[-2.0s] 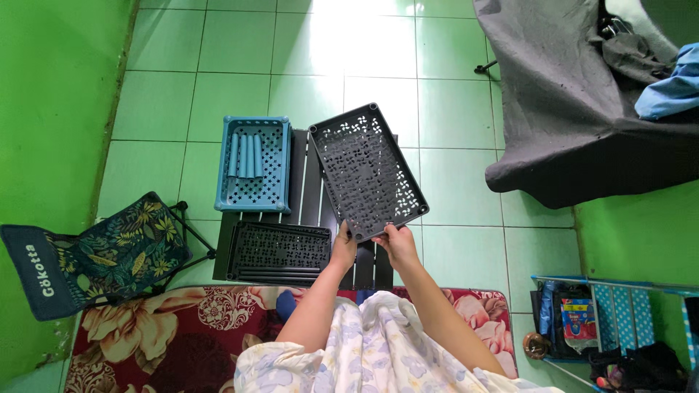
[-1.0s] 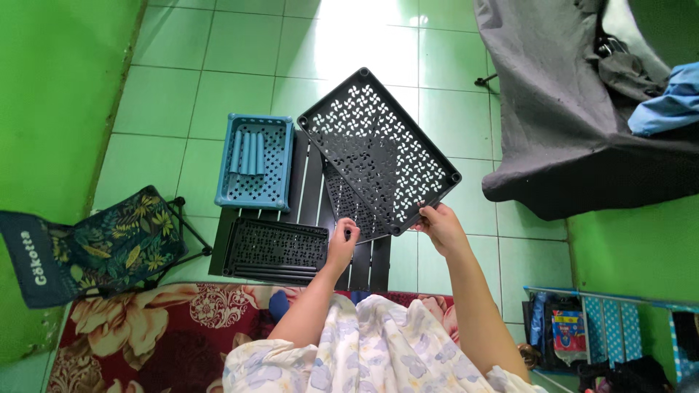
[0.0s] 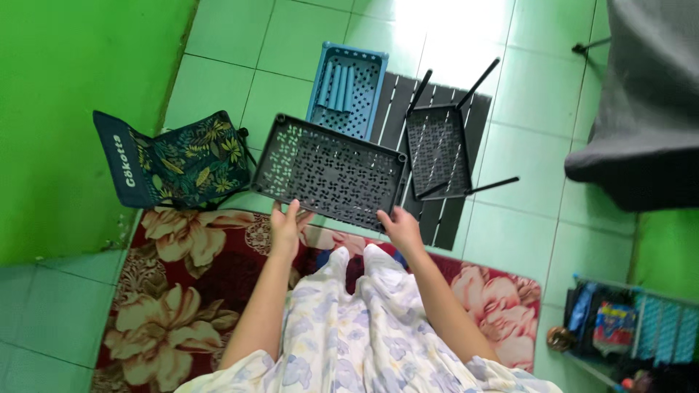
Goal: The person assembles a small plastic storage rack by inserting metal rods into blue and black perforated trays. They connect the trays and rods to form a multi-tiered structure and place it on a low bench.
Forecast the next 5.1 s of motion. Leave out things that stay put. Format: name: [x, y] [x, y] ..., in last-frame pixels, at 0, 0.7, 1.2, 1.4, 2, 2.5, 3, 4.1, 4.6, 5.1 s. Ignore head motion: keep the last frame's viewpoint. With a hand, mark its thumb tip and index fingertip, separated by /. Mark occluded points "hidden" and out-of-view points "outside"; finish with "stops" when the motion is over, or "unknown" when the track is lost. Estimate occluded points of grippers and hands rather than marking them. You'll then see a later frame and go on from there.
black perforated tray: [330, 172] [338, 197] [341, 196] [339, 199] [343, 198] [344, 197] [341, 196] [342, 196] [340, 195] [330, 204]
left hand: [297, 202]/[292, 192] [279, 266]/[282, 264] [271, 271]/[274, 271] [271, 272]/[275, 271] [271, 272]/[274, 271] [273, 271]/[277, 271] [274, 269]/[276, 269] [275, 270]/[277, 270] [276, 268]/[279, 268] [306, 233]/[308, 228]
right hand: [382, 212]/[387, 219] [383, 227]/[387, 232] [385, 229]/[391, 227] [383, 231]/[392, 224] [388, 229]/[397, 217] [390, 232]/[397, 219] [387, 231]/[392, 216] [388, 230]/[392, 216] [385, 229]/[390, 216] [398, 217]/[414, 218]

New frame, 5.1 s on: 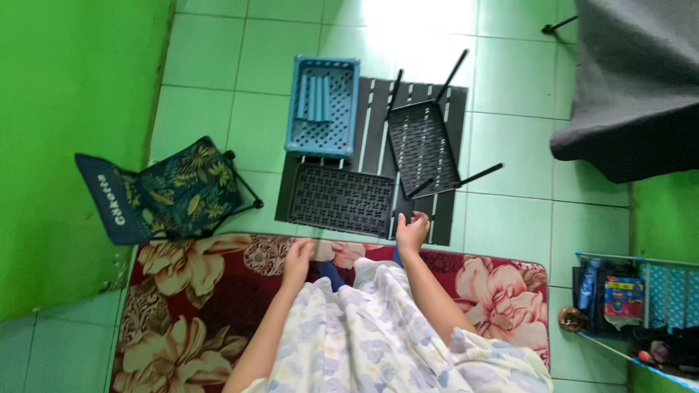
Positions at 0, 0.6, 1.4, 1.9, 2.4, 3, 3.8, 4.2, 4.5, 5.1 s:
black rod: [419, 189] [419, 189] [409, 196] [409, 199] [398, 193] [396, 200] [326, 213] [319, 220] [333, 230] [333, 230]
black rod: [479, 175] [479, 175] [474, 183] [464, 185] [468, 171] [410, 151] [331, 209] [323, 213] [333, 220] [333, 220]
left hand: [311, 243]/[312, 237] [415, 211]/[403, 191] [408, 196]/[407, 196] [410, 199]/[410, 198] [407, 193]/[405, 190] [366, 185]/[371, 186] [280, 241]/[279, 236] [245, 270]/[250, 266] [263, 241]/[267, 237] [340, 155]/[337, 150]
right hand: [400, 212]/[417, 210] [458, 189]/[484, 178] [468, 182]/[468, 182] [465, 186]/[462, 184] [483, 177]/[483, 172] [452, 192]/[450, 185] [351, 229]/[351, 221] [342, 226]/[342, 216] [357, 218]/[361, 209] [424, 138]/[434, 139]

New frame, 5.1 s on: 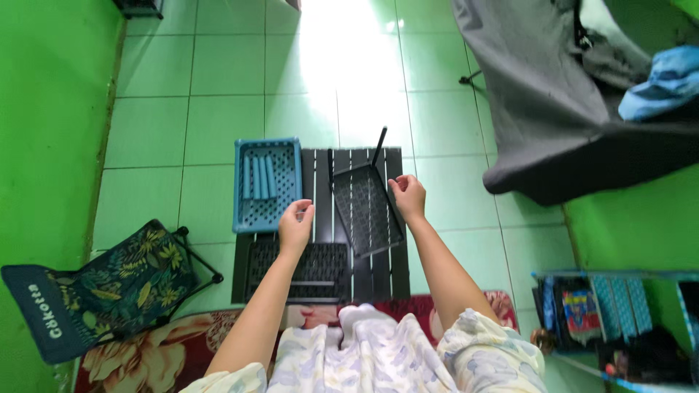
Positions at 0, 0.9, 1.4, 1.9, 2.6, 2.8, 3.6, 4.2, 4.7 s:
black perforated tray: [367, 211] [367, 211] [367, 211] [367, 211] [374, 186] [377, 179] [378, 151] stops
black rod: [330, 163] [322, 152] [325, 152] [330, 151] [332, 149] [330, 146] [315, 193] [307, 226] [315, 221]
black rod: [379, 145] [374, 133] [387, 131] [391, 130] [389, 126] [387, 126] [316, 168] [319, 219] [314, 222]
left hand: [312, 208]/[308, 203] [326, 147]/[322, 152] [320, 150]/[321, 151] [324, 149]/[324, 152] [327, 156]/[330, 152] [327, 151]/[328, 147] [269, 208]/[275, 210] [281, 228]/[290, 232] [274, 267]/[280, 266]
right hand: [390, 182]/[399, 182] [367, 133]/[371, 133] [392, 134]/[391, 132] [396, 138]/[395, 136] [392, 139]/[390, 136] [389, 140]/[387, 137] [363, 182]/[361, 181] [356, 217]/[355, 216] [391, 211]/[395, 210]

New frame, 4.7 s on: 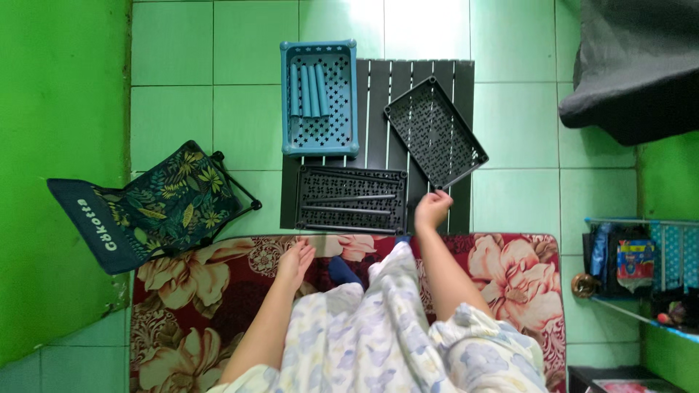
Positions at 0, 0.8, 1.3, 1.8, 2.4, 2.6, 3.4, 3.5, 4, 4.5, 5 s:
black perforated tray: [436, 133] [437, 145] [348, 220] [338, 211] [342, 211] [343, 211] [353, 211] stops
left hand: [299, 241]/[306, 238] [294, 254]/[300, 250] [281, 235]/[286, 226] [298, 233]/[292, 225] [298, 233]/[288, 227] [299, 235]/[288, 226] [300, 236]/[298, 230] stops
right hand: [436, 192]/[441, 191] [452, 201]/[448, 207] [406, 248]/[410, 245] [400, 230]/[402, 227] [400, 233]/[404, 229] [399, 234]/[402, 227] [401, 231]/[398, 228] [402, 232]/[399, 230] [404, 227]/[401, 225] stops

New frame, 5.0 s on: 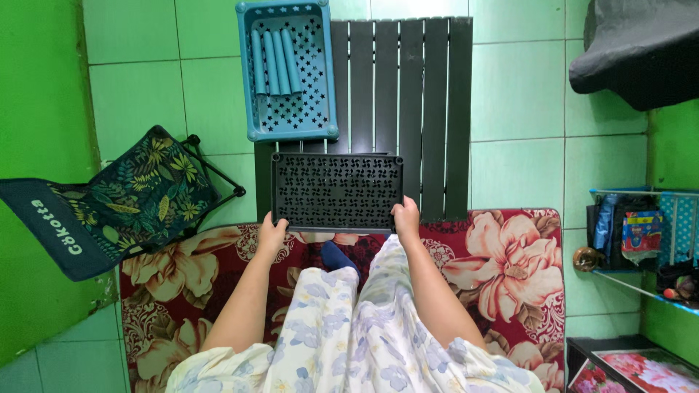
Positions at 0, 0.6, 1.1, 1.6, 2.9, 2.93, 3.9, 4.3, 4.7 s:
black perforated tray: [336, 192] [350, 201] [402, 214] [408, 182] [381, 115] [381, 114] [379, 92] stops
black perforated tray holding rods: [333, 189] [347, 198] [398, 213] [406, 186] hidden hidden hidden hidden hidden
blue perforated basket with blue tubes: [288, 71] [288, 71] [288, 71] [288, 71] [288, 71] [288, 71] [293, 98] stops
left hand: [283, 220]/[280, 212] [297, 228]/[289, 213] [340, 211]/[335, 195] [391, 218]/[369, 209] [362, 172]/[354, 168] [362, 171]/[354, 167] [272, 161]/[259, 145] [271, 160]/[266, 145] [267, 155]/[262, 140]
right hand: [396, 208]/[393, 200] [404, 212]/[401, 203] [442, 245]/[432, 240] [415, 235]/[412, 229] [419, 156]/[411, 151] [418, 156]/[410, 152] [331, 154]/[350, 137] [340, 156]/[345, 138] [346, 164]/[343, 140]

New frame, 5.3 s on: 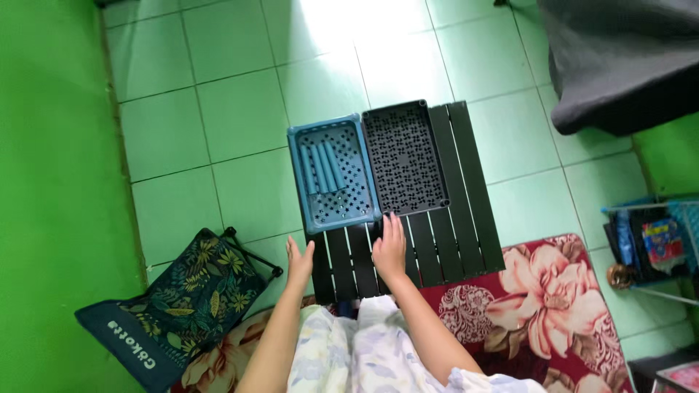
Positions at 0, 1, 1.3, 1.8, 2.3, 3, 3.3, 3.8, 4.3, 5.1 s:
blue perforated basket with blue tubes: [334, 174] [334, 174] [334, 174] [334, 174] [334, 174] [317, 161] [319, 162] [319, 160] [319, 157] [310, 151]
left hand: [312, 241]/[288, 235] [192, 231]/[180, 214] [213, 211]/[202, 192] [227, 142]/[220, 122] [263, 109]/[265, 84] [290, 123]/[301, 116] [290, 124]/[301, 120] [292, 120]/[304, 116] [293, 117]/[306, 116] [316, 91]/[333, 79]
right hand: [380, 239]/[387, 217] [270, 274]/[278, 257] [306, 270]/[311, 257] [319, 213]/[337, 211] [333, 214]/[338, 217] [327, 203]/[325, 211] [327, 211]/[325, 214] [327, 207]/[324, 212] [327, 204]/[323, 210] [272, 156]/[266, 179]

